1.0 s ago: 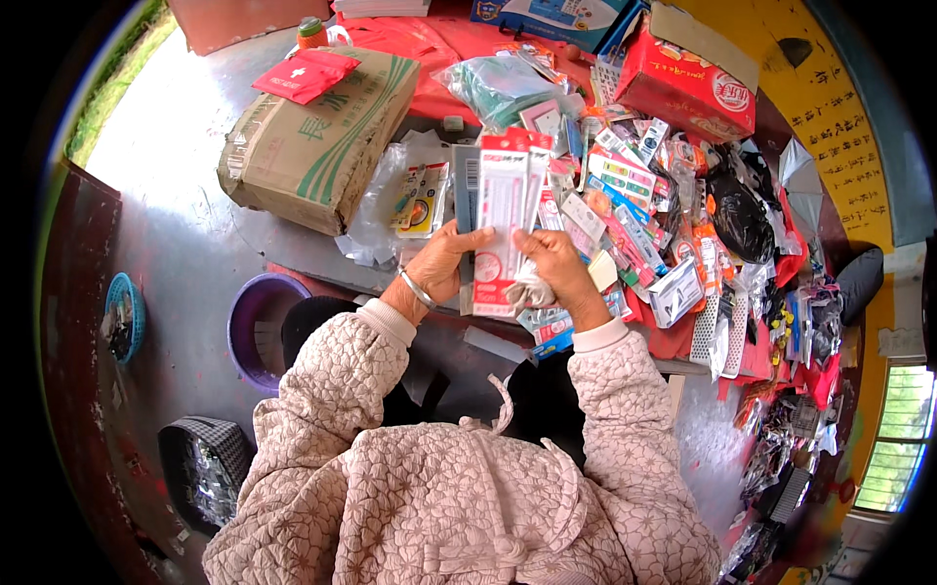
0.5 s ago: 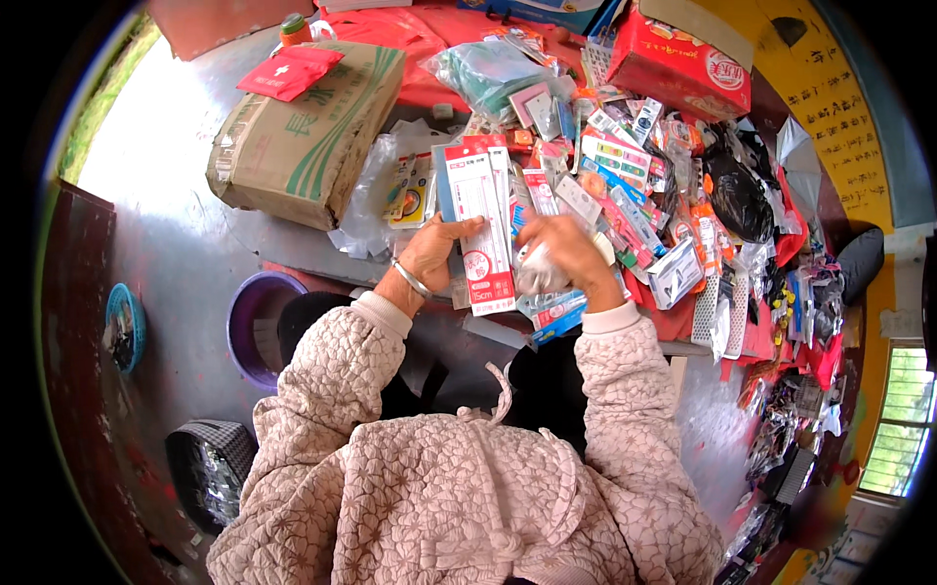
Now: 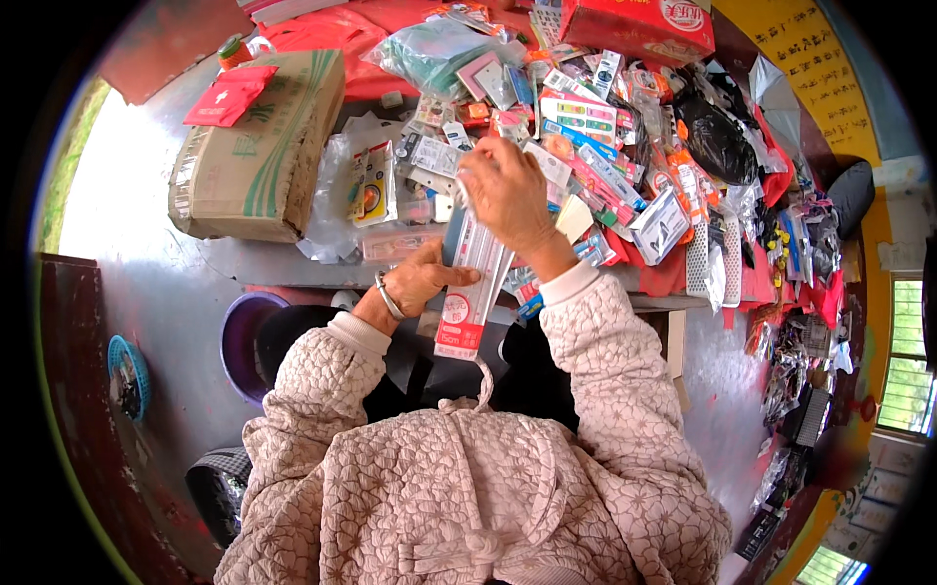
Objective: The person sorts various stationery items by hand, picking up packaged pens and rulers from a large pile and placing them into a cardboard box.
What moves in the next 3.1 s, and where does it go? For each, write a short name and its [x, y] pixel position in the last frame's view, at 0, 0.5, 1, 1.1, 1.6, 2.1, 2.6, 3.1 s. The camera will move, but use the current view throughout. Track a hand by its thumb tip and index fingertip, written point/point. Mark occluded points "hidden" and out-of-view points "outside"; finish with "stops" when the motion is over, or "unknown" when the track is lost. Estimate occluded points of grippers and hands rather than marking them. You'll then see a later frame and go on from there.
red and white ruler packs: [473, 272] [466, 286] [438, 285] [443, 283] [453, 268] [433, 233] [419, 202] [461, 172]
blue-grey ruler pack: [452, 246] [453, 252] [433, 239] [429, 236] [430, 223] [398, 194] [371, 185] [394, 200]
left hand: [479, 271]/[485, 253] [473, 283]/[476, 263] [436, 265]/[445, 230] [445, 269]/[449, 233] [453, 270]/[457, 236] [421, 233]/[426, 207] [409, 191]/[411, 176] [405, 181]/[415, 180]
right hand: [464, 179]/[468, 167] [459, 175]/[463, 173] [426, 190]/[436, 176] [455, 157]/[466, 146] [477, 160]/[485, 150] [441, 195]/[443, 193] [479, 198]/[480, 212] [463, 223]/[465, 225]

